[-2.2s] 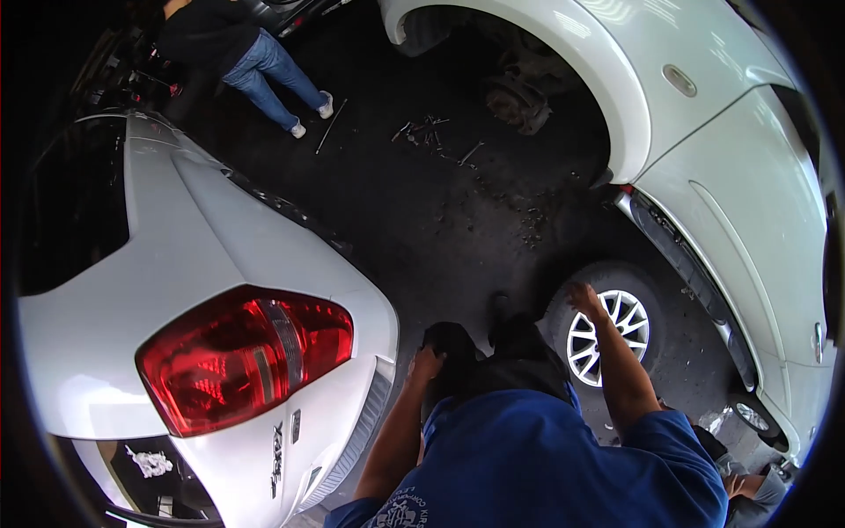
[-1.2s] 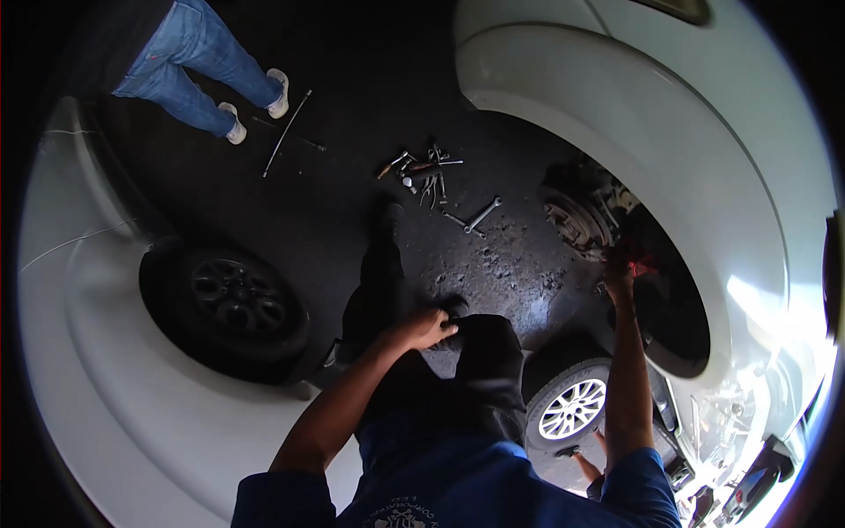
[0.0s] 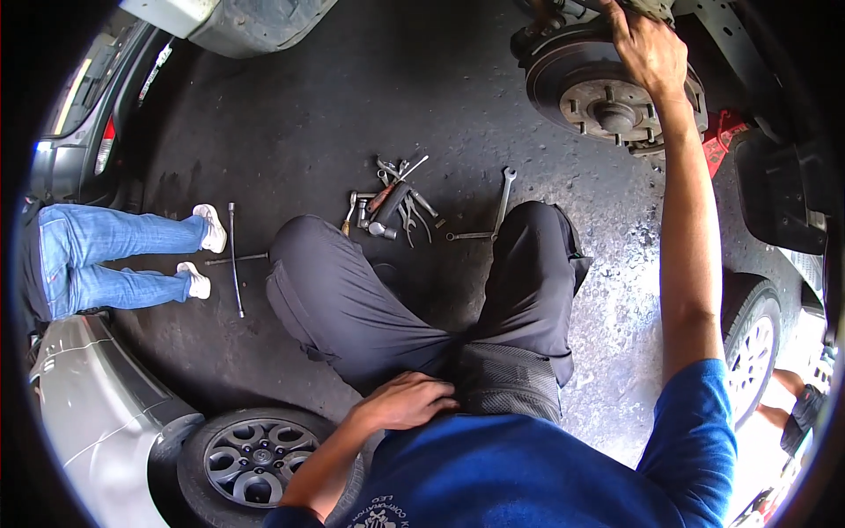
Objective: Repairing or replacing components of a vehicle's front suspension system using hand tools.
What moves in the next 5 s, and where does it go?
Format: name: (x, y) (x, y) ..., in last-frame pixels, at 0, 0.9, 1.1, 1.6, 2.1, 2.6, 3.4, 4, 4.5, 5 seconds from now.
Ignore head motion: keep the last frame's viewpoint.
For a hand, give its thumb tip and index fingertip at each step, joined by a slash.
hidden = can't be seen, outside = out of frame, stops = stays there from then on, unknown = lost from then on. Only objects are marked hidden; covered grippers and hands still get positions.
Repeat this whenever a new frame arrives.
silver cutting pliers: (413, 223) (413, 223) (413, 223) (410, 216) (407, 209) (404, 203) outside (500, 11) (511, 17) (511, 10)
silver combination wrench: (503, 202) (506, 202) (484, 196) (509, 167) stops
thin dark ring wrench: (470, 236) (470, 236) (447, 225) (436, 200) stops
left hand: (454, 407)/(441, 401) (495, 231)/(491, 227) (473, 215)/(472, 215) (410, 180)/(404, 185) (417, 212)/(406, 219) (417, 203)/(405, 210) (415, 29)/(417, 30) (483, 40)/(479, 34) (491, 39)/(497, 30) (497, 32)/(505, 26)
right hand: (609, 0)/(630, 15) (610, 5)/(633, 27) (610, 9)/(628, 18) (632, 8)/(649, 6) (607, 4)/(626, 21) (608, 10)/(621, 31) (482, 41)/(502, 16) (481, 46)/(466, 42) (478, 46)/(475, 36) (475, 43)/(477, 31)

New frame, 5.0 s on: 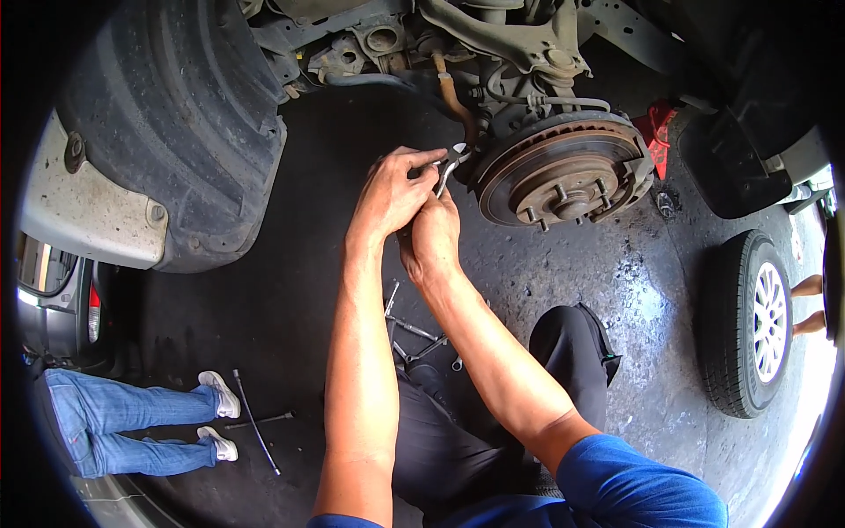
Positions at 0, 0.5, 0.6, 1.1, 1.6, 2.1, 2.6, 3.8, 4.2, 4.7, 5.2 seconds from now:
silver cutting pliers: (448, 164) (451, 158) (451, 157) (453, 160) (442, 171) (442, 165) (440, 167) (448, 160) (433, 178) (437, 168) (448, 163)
left hand: (434, 167)/(439, 153) (429, 154)/(432, 147) (423, 147)/(420, 139) (448, 164)/(447, 147) (396, 169)/(391, 154) (392, 158)/(398, 144) (392, 158)/(399, 148) (391, 178)/(394, 166) (376, 173)/(382, 162) (403, 174)/(413, 161) (398, 165)/(402, 156)
right hand: (418, 186)/(415, 168) (425, 162)/(412, 151) (429, 156)/(413, 148) (460, 159)/(419, 157) (436, 172)/(396, 155) (433, 166)/(398, 142) (445, 167)/(413, 139) (432, 136)/(419, 153) (438, 168)/(406, 157) (449, 150)/(429, 159) (440, 132)/(430, 148)

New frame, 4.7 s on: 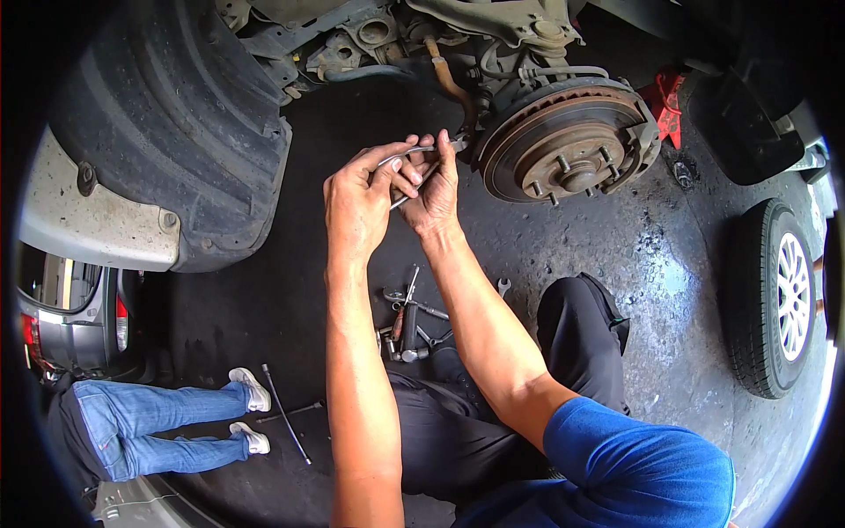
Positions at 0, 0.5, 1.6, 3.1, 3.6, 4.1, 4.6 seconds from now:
silver cutting pliers: (436, 150) (448, 145) (440, 149) (431, 163) (444, 153) (441, 162) (427, 220)
left hand: (403, 159)/(412, 145) (399, 152)/(402, 142) (383, 148)/(390, 142) (398, 167)/(384, 179) (392, 159)/(395, 178) (423, 171)/(413, 175) (356, 242)/(336, 241)
right hand: (450, 132)/(430, 143) (439, 115)/(431, 132) (445, 142)/(413, 129) (452, 126)/(437, 150) (464, 146)/(422, 136) (457, 133)/(449, 153) (419, 227)/(411, 239)

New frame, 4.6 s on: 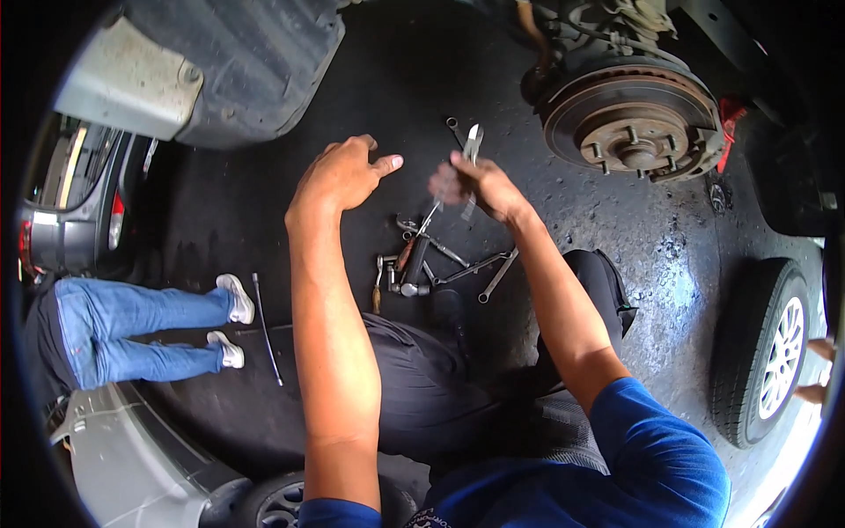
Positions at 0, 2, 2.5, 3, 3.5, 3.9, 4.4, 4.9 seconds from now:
silver cutting pliers: (471, 153) (486, 244) stops
black-handled ball-peen hammer: (415, 267) (426, 258) (422, 275) (608, 312) (661, 339) (728, 253) hidden hidden
large combination wrench: (457, 135) (358, 284) (380, 245) outside outside outside stops
left hand: (398, 152)/(373, 147) (345, 261)/(336, 250) (384, 234)/(389, 233) outside outside outside outside outside
right hand: (463, 157)/(448, 168) (399, 272)/(401, 272) (435, 284)/(438, 275) (610, 340)/(608, 334) (650, 367)/(634, 349) (693, 296)/(689, 260) unknown

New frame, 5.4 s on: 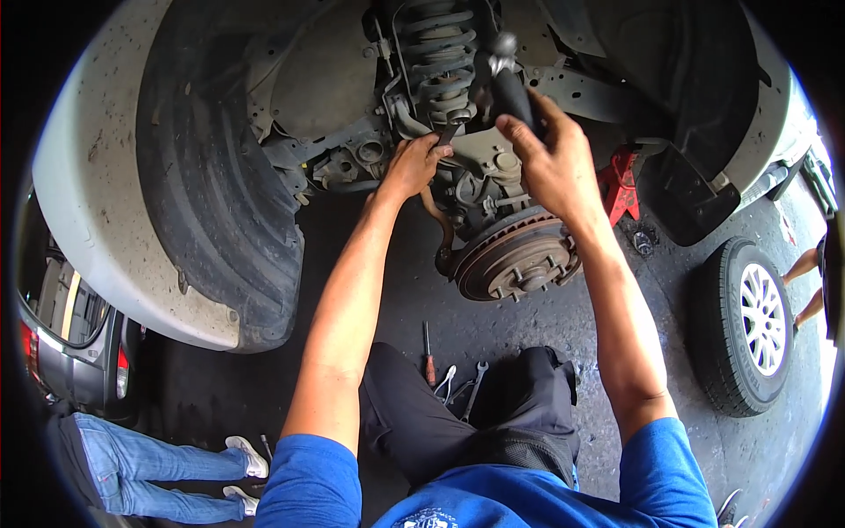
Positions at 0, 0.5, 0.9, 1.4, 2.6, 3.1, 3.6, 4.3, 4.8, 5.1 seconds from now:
black-handled ball-peen hammer: (507, 79) (581, 36) (597, 52) (492, 110) (473, 79) (484, 99) (478, 162) (558, 132) (562, 123) (555, 133)
large combination wrench: (446, 135) (448, 131) (450, 128) (447, 129) (457, 142) (477, 138) (487, 149) (501, 166) (506, 131) (517, 132)
left hand: (450, 145)/(446, 145) (451, 143)/(445, 144) (455, 143)/(450, 144) (450, 142)/(442, 139) (459, 154)/(450, 143) (481, 148)/(484, 141) (480, 206)/(484, 194) (524, 165)/(512, 162) (523, 135)/(511, 127) (524, 132)/(520, 126)
right hand: (507, 116)/(530, 87) (534, 92)/(567, 66) (540, 106)/(576, 78) (504, 142)/(524, 124) (475, 112)/(503, 101) (500, 136)/(517, 117) (499, 199)/(513, 175) (533, 152)/(549, 159) (532, 133)/(560, 148) (529, 142)/(558, 153)

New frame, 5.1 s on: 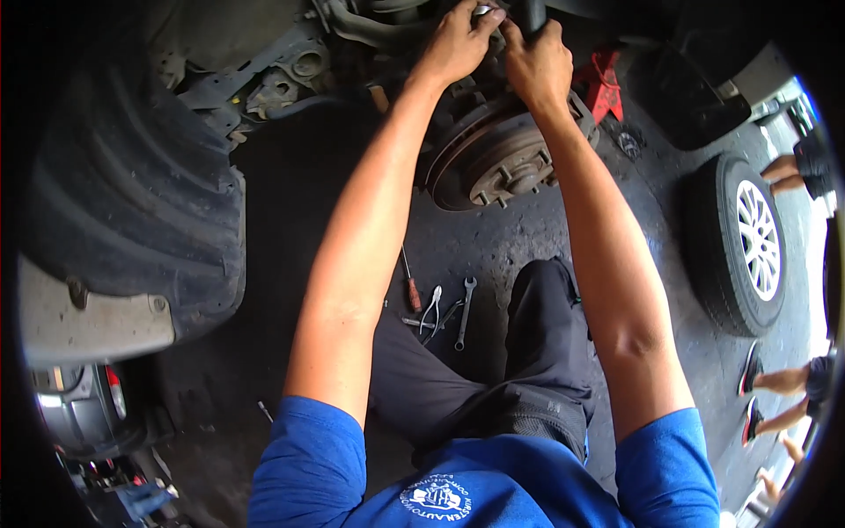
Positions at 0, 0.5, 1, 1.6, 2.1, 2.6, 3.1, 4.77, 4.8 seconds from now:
black-handled ball-peen hammer: (532, 12) (525, 8) (517, 4) (532, 5) (386, 137) (385, 107) (357, 152) (386, 43) (378, 44)
large combination wrench: (483, 13) (489, 24) (494, 34) (474, 8) (480, 13) (467, 26) (359, 34) (303, 71) (302, 70)
left hand: (494, 8)/(487, 5) (576, 251)/(582, 247) (535, 289)/(524, 305) (471, 10)/outside (470, 25)/(475, 15) (479, 32)/(489, 20) (365, 14)/(368, 6) (315, 41)/(338, 69) (314, 42)/(337, 69)
right hand: (501, 21)/(537, 36) (504, 23)/(534, 28) (506, 36)/(535, 39) (510, 26)/(539, 41) (361, 154)/(362, 160) (363, 90)/(348, 103) (338, 166)/(337, 178) (438, 89)/(414, 16) (431, 86)/(402, 12)

